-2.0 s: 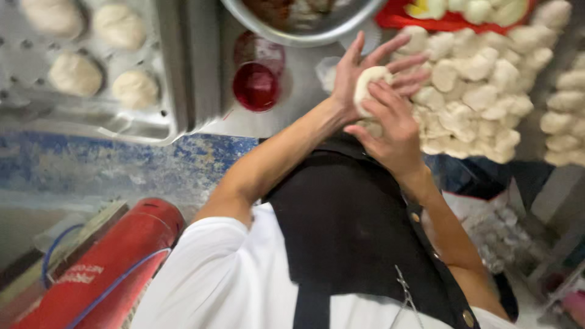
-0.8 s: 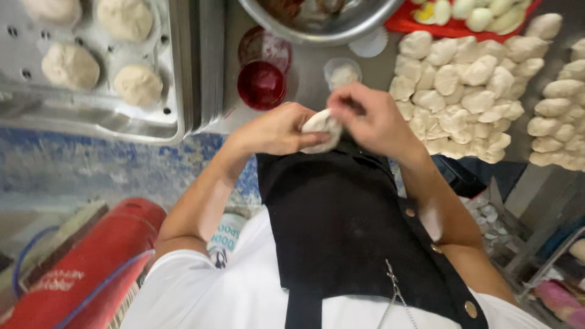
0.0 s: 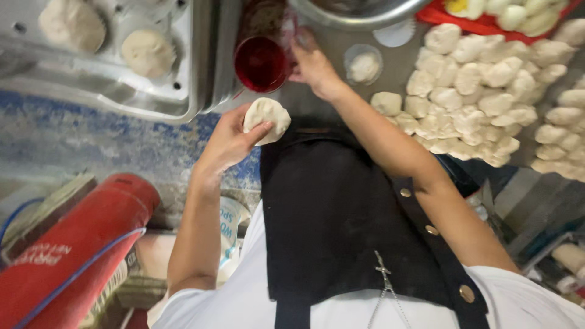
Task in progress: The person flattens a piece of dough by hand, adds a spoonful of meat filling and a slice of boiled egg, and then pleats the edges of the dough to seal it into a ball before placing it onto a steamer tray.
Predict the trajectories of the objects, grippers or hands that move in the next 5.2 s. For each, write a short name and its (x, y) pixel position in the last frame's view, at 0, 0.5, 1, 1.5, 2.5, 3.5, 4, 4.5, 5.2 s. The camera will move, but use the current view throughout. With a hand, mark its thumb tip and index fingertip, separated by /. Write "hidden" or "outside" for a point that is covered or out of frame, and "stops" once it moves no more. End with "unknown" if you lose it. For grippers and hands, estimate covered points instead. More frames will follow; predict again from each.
dough piece for a filled bun: (267, 121) (330, 86) (418, 113) (346, 36) (328, 22) outside (304, 8) (307, 25) (309, 46)
left hand: (271, 123)/(272, 113) (334, 83)/(334, 84) (414, 123)/(422, 118) (340, 19)/(350, 22) (325, 5)/(334, 15) outside outside (297, 18)/(305, 2) (308, 36)/(312, 24)
right hand: (292, 42)/(301, 28) outside outside outside outside (422, 11)/outside (417, 14)/(410, 3) (410, 11)/outside outside

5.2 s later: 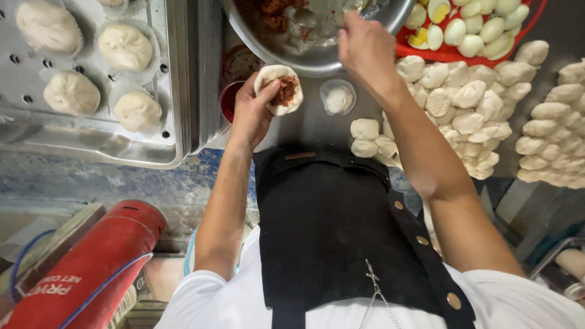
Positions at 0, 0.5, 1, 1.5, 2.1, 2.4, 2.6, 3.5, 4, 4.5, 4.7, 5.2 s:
dough piece for a filled bun: (279, 90) (282, 78) (278, 13) (302, 66) (324, 85) (327, 88) (328, 92) (331, 92) (340, 91) (351, 80) (369, 74) (367, 96)
metal spoon: (324, 22) (328, 16) (359, 50) (375, 35) (364, 31) stops
boiled egg slice: hidden hidden hidden hidden (455, 31) (455, 31) (451, 25) (437, 25) (436, 32) (460, 44) (412, 74) (376, 94)
left hand: (276, 82)/(280, 70) (277, 70)/(281, 56) (271, 9)/outside (297, 57)/(303, 45) (323, 77)/(328, 64) (327, 81)/(333, 68) (330, 86)/(335, 72) (333, 87)/(340, 73) (343, 87)/(349, 72) (347, 75)/(356, 59) (357, 67)/(371, 54) (366, 92)/(374, 71)
right hand: (341, 30)/(346, 28) (359, 29)/(355, 23) (378, 83)/(377, 65) (386, 48)/(389, 37) (471, 42)/(471, 42) (463, 22)/(467, 23) (438, 28)/(454, 22) (435, 28)/(445, 15) (436, 41)/(438, 30) (449, 56)/(454, 24) (411, 83)/(415, 57) (394, 107)/(393, 93)

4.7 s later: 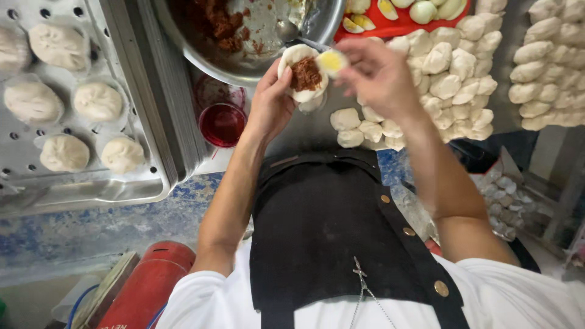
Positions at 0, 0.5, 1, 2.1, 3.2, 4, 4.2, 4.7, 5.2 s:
dough piece for a filled bun: (303, 72) (298, 93) (294, 96) (310, 102) (312, 94) (295, 100) (291, 103) (299, 107) (295, 101)
boiled egg slice: (332, 62) (296, 90) (287, 93) (305, 96) hidden hidden hidden hidden hidden
left hand: (288, 69)/(301, 54) (298, 90)/(303, 69) (285, 95)/(289, 66) (311, 99)/(318, 77) (299, 96)/(301, 61) (256, 114)/(282, 73) (263, 122)/(291, 75) (241, 93)/(312, 75) (236, 80)/(309, 74)
right hand: (341, 70)/(337, 45) (323, 96)/(314, 84) (318, 78)/(316, 63) (321, 104)/(324, 92) (310, 104)/(315, 82) (313, 105)/(314, 89) (310, 109)/(311, 97) (324, 107)/(321, 89) (316, 100)/(317, 86)

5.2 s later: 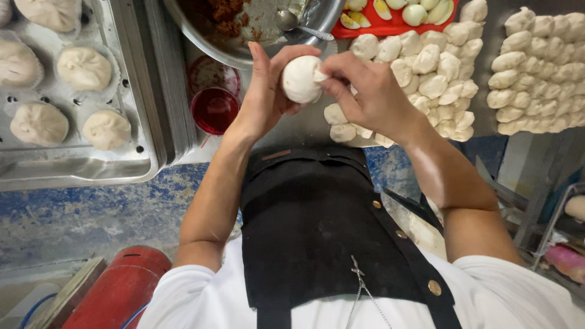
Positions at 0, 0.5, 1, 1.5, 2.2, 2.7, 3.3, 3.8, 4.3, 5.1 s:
dough piece for a filled bun: (303, 80) (312, 87) (297, 92) (305, 63) (282, 87) (302, 102) (338, 45) (363, 66) (310, 77) outside
small bun in paper liner: hidden hidden hidden (305, 90) (305, 90) (305, 90) (319, 77) (293, 67) (258, 105) outside
white fluted paper liner: hidden hidden hidden hidden (322, 49) (322, 49) (324, 51) (356, 68) (309, 80) hidden
left hand: (248, 49)/(317, 55) (278, 67)/(322, 63) (262, 43)/(323, 76) (265, 50)/(303, 32) (237, 67)/(282, 62) (272, 83)/(291, 77) (320, 94)/(317, 82) (306, 80)/(309, 72) (287, 109)/(285, 107) outside
right hand: (324, 80)/(326, 65) (318, 89)/(323, 76) (298, 108)/(296, 79) (307, 83)/(311, 71) (316, 13)/outside (300, 118)/(299, 85) (333, 55)/(336, 38) (363, 73)/(362, 55) (325, 76)/(323, 54) outside

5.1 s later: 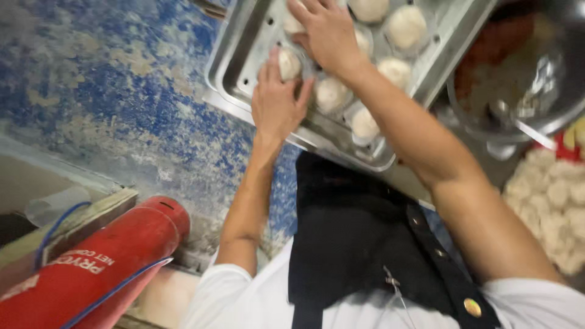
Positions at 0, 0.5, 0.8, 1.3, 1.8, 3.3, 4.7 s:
dough piece for a filled bun: (296, 20) (289, 50) stops
dough piece for a filled bun: hidden hidden hidden (544, 191) (544, 214) (484, 190) (476, 118)
metal spoon: (518, 124) (518, 124) (518, 124) (518, 124) (518, 124) (518, 124) (507, 119)
small bun in paper liner: (288, 64) (284, 85) (281, 97) stops
left hand: (311, 86)/(299, 86) (323, 101)/(324, 84) (521, 186)/(520, 167) outside (554, 161)/outside (489, 191)/(491, 182) (463, 102)/(477, 99)
right hand: (293, 43)/(290, 1) (455, 129)/(463, 109) (507, 177)/(511, 165) (542, 190)/(550, 190) outside (549, 178)/(558, 158) (527, 140)/(530, 124)

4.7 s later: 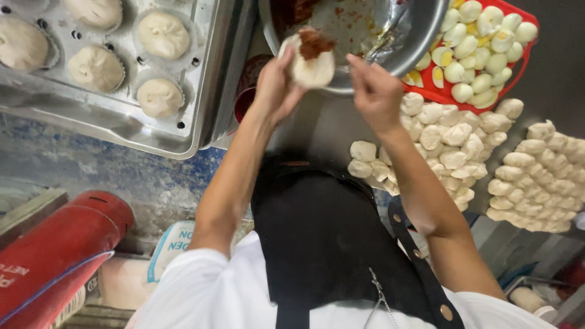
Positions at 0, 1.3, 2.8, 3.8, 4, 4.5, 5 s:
dough piece for a filled bun: (308, 60) (269, 87) (302, 70) (300, 72) (327, 82) (438, 221) (381, 158)
metal spoon: (340, 57) (311, 74) (371, 90) (389, 72) (393, 68) (422, 57) (422, 57)
left hand: (287, 44)/(305, 39) (271, 87)/(264, 70) (307, 77)/(298, 49) (296, 62)/(300, 51) (323, 71)/(330, 63) (433, 229)/(433, 192) (381, 166)/(376, 135)
right hand: (351, 75)/(348, 57) (326, 79)/(319, 73) (352, 118)/(357, 93) (357, 85)/(360, 68) (377, 75)/(375, 66) (457, 69)/(458, 73) unknown

